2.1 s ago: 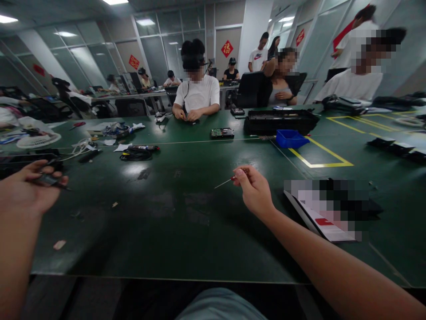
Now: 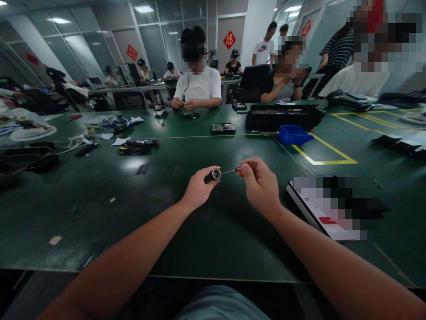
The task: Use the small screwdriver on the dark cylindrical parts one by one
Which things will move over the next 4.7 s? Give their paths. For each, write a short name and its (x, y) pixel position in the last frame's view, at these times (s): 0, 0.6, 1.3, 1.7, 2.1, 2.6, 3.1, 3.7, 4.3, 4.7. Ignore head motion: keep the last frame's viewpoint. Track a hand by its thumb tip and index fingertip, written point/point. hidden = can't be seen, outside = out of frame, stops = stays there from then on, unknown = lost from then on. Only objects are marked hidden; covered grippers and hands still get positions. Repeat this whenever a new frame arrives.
right hand: (243, 165)/(239, 166) (242, 166)/(239, 166) (243, 165)/(239, 165) (238, 169)/(236, 168) (240, 168)/(233, 168) (241, 166)/(237, 166) (251, 159)/(246, 165) (248, 163)/(243, 164) (239, 166)/(236, 167) (239, 166)/(235, 167)

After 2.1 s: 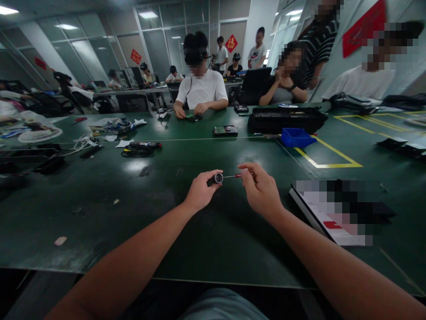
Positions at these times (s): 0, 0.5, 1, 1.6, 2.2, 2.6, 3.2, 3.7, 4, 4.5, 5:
small red-handled screwdriver: (238, 176) (238, 173) (244, 172) (243, 171) (238, 174) (237, 173) (238, 173) (245, 168) (251, 167) (250, 167) (248, 167)
dark cylindrical part: (215, 180) (216, 179) (214, 177) (216, 178) (214, 177) (214, 177) (213, 178) (209, 170) (221, 176) (200, 169) (182, 163)
small round cap: hidden hidden hidden hidden hidden hidden (223, 181) (244, 182) (244, 182) (245, 179) hidden
left hand: (219, 184)/(222, 171) (220, 183)/(223, 171) (219, 181)/(222, 170) (220, 182)/(223, 171) (219, 182)/(221, 170) (218, 181)/(221, 170) (218, 182)/(220, 171) (215, 173)/(214, 163) (233, 177)/(230, 178) (246, 179)/(243, 179) (188, 157)/(193, 157)
right hand: (243, 171)/(236, 171) (244, 169)/(240, 169) (254, 162)/(249, 168) (252, 166)/(246, 167) (243, 169)/(240, 170) (242, 169)/(239, 170) (245, 169)/(241, 169) (254, 167)/(250, 165) (263, 167)/(258, 163) (261, 169)/(257, 164) (259, 168)/(253, 164)

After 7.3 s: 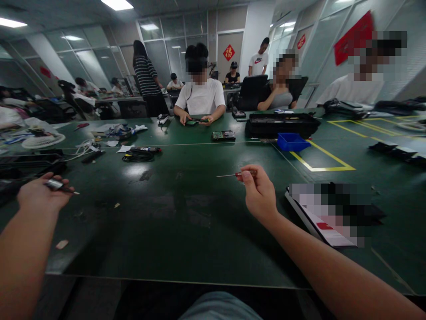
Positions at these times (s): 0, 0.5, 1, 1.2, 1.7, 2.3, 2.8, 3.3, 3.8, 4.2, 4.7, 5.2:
small red-handled screwdriver: (237, 175) (237, 175) (237, 173) (234, 184) (232, 178) (230, 180) (232, 181) (237, 176) (233, 178) (229, 183) (232, 183) (235, 177)
dark cylindrical part: hidden (155, 165) (209, 181) (208, 185) (210, 183) stops
right hand: (244, 172)/(240, 170) (244, 172)/(241, 171) (243, 172)/(240, 170) (237, 175)/(236, 180) (237, 175)/(234, 174) (232, 179)/(233, 181) (237, 176)/(233, 174) (247, 167)/(241, 173) (240, 174)/(237, 175) (230, 178)/(237, 185) (236, 175)/(231, 183) (243, 168)/(238, 172)

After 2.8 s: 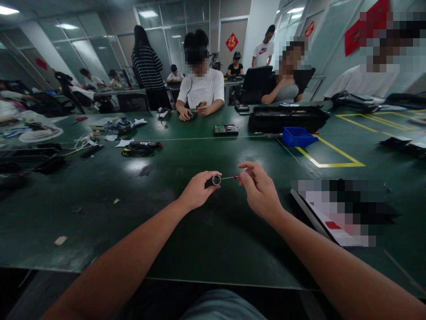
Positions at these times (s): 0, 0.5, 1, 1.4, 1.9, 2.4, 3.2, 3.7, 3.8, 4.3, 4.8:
right hand: (241, 172)/(237, 169) (252, 162)/(245, 168) (244, 170)/(241, 171) (234, 174)/(241, 182) (240, 171)/(235, 179) (248, 164)/(242, 168) (238, 172)/(239, 176) (241, 171)/(237, 172) (243, 171)/(239, 169) (248, 163)/(244, 169) (247, 166)/(242, 168)

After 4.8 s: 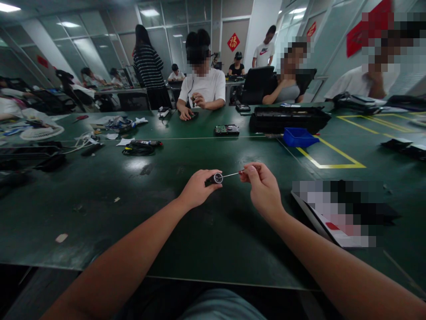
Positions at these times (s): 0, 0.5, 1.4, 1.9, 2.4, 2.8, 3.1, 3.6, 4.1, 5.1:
right hand: (248, 165)/(244, 168) (241, 171)/(240, 173) (244, 170)/(238, 169) (249, 163)/(245, 168) (250, 163)/(246, 167) (249, 167)/(244, 169) (243, 170)/(240, 171) (249, 168)/(244, 169) (240, 172)/(237, 172) (247, 168)/(243, 172)

